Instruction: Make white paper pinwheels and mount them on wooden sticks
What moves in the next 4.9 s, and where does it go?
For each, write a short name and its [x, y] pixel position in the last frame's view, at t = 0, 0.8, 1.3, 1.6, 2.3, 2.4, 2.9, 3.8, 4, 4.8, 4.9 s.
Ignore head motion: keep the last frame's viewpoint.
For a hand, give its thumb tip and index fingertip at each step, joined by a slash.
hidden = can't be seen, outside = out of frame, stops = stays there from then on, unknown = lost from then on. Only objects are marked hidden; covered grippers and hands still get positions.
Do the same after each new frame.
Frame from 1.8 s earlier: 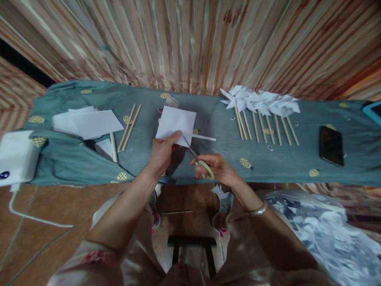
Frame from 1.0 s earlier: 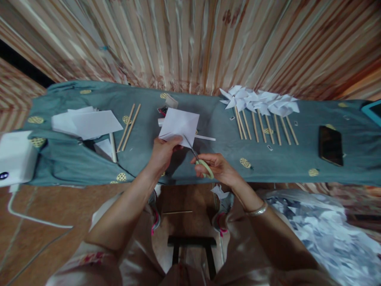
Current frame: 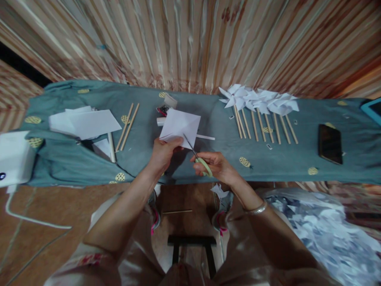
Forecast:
white paper square with diagonal slits: [180, 129] [182, 129] [182, 129] [176, 125] [193, 140] [200, 147] [209, 144] [207, 131] [199, 133] [178, 124] [177, 125]
scissors with pale green handles: [198, 157] [198, 157] [197, 156] [197, 158] [224, 136] [225, 134] [231, 128] [231, 124] [225, 127] [204, 152] [204, 157]
left hand: [186, 139]/[181, 136] [186, 139]/[182, 137] [187, 139]/[181, 136] [181, 135]/[177, 133] [194, 146]/[191, 143] [199, 153]/[196, 152] [199, 153]/[196, 158] [207, 141]/[205, 147] [201, 134]/[199, 134] [178, 121]/[182, 121] [177, 121]/[180, 119]
right hand: [191, 169]/[192, 165] [191, 168]/[192, 165] [190, 168]/[193, 165] [191, 172]/[192, 165] [217, 141]/[214, 139] [214, 142]/[215, 137] [216, 134]/[223, 130] [217, 127]/[222, 126] [211, 128]/[217, 128] [200, 162]/[195, 158] [199, 167]/[195, 163]

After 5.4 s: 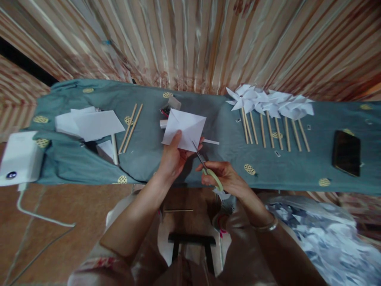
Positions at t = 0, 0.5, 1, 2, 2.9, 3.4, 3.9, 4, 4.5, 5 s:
white paper square with diagonal slits: [184, 130] [185, 131] [184, 131] [188, 134] [189, 134] [188, 134] [185, 131] [182, 129] [184, 132] [207, 154]
scissors with pale green handles: [205, 167] [204, 166] [204, 166] [205, 164] [205, 164] [204, 164] [204, 166] [204, 166] [222, 158] [232, 146]
left hand: [183, 129]/[185, 124] [184, 129]/[185, 124] [182, 131]/[183, 123] [188, 133]/[189, 127] [189, 133]/[191, 128] [188, 132]/[190, 128] [184, 130]/[184, 123] [180, 131]/[181, 121] [183, 132]/[181, 123] [206, 152]/[207, 150]
right hand: [200, 181]/[198, 174] [198, 180]/[199, 174] [198, 180]/[198, 172] [196, 176]/[197, 170] [196, 176]/[197, 170] [196, 175]/[199, 171] [196, 179]/[198, 174] [198, 181]/[199, 175] [219, 166]/[215, 165] [219, 157]/[223, 151]

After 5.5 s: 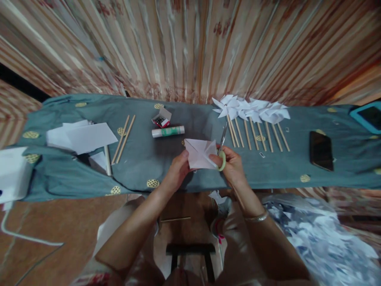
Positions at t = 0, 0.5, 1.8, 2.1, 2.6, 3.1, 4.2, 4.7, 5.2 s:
white paper square with diagonal slits: [201, 154] [192, 148] [171, 137] [171, 137] [174, 138] [174, 138] [178, 140] stops
scissors with pale green handles: [221, 149] [212, 149] [196, 166] [194, 171] [194, 170] stops
left hand: [191, 152]/[202, 154] [194, 149]/[193, 148] [170, 137]/[174, 132] [170, 138]/[175, 133] [173, 139]/[177, 135] [172, 139]/[175, 133] [175, 142]/[179, 135] stops
right hand: [207, 158]/[212, 150] [199, 154]/[204, 148] [191, 178]/[190, 174] [188, 183]/[190, 181] [188, 183]/[189, 180] [187, 182]/[189, 178] [186, 179]/[189, 176] stops

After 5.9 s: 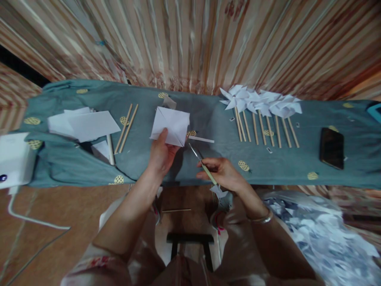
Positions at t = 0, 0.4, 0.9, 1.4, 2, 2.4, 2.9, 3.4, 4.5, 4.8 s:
white paper square with diagonal slits: [170, 127] [183, 139] [194, 148] [192, 151] stops
scissors with pale green handles: [202, 164] [223, 147] [224, 143] [224, 144] [228, 144] stops
green and white glue stick: [176, 121] [176, 121] [176, 121] [176, 121] [176, 121] [176, 121] [176, 121] [177, 123] [213, 135] [207, 140]
white glue stick cap: [160, 123] [160, 123] [160, 123] [160, 123] [160, 123] [160, 123] [160, 123] [162, 127] [179, 149] [167, 147]
left hand: [167, 128]/[170, 121] [184, 140]/[183, 135] [201, 161]/[195, 150] [178, 149]/[175, 133] [189, 163]/[194, 158] [188, 162]/[193, 159] [166, 131]/[164, 114] [168, 130]/[167, 123] [187, 147]/[188, 147] [173, 148]/[176, 140]
right hand: [196, 176]/[198, 170] [223, 154]/[226, 146] [227, 151]/[231, 140] [227, 149]/[227, 143] [201, 160]/[197, 160] [208, 161]/[205, 165] [211, 151]/[205, 150] [205, 147]/[198, 147] [207, 138]/[204, 140] [202, 142]/[199, 144]

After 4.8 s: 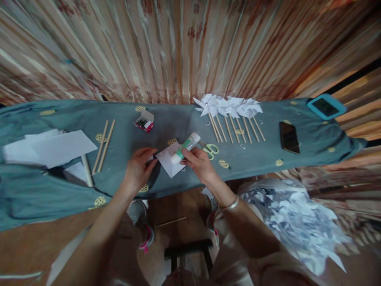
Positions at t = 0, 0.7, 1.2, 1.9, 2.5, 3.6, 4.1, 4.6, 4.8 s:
green and white glue stick: [186, 147] [189, 152] [204, 146] [189, 145] [187, 145] [182, 145] [178, 146] [179, 148] [181, 148]
left hand: [156, 159]/[158, 151] [159, 161]/[166, 151] [179, 182]/[182, 166] stops
right hand: [181, 150]/[180, 152] [183, 154]/[185, 154] [198, 144]/[199, 148] [176, 155]/[183, 151] [175, 155]/[182, 151] [171, 156]/[177, 148] [168, 158]/[175, 151] [168, 160]/[175, 152] [170, 160]/[177, 153]

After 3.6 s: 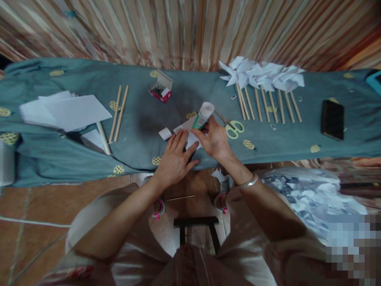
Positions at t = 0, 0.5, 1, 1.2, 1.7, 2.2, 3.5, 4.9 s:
green and white glue stick: [202, 117] [199, 118] [200, 120] [202, 120] [205, 119] [204, 117] [198, 119] [217, 108]
right hand: [190, 129]/[197, 121] [187, 130]/[194, 124] [187, 132]/[194, 125] [189, 133]/[196, 126] [193, 133]/[199, 124] [192, 129]/[198, 121] [187, 132]/[192, 124] [200, 116]/[207, 116]

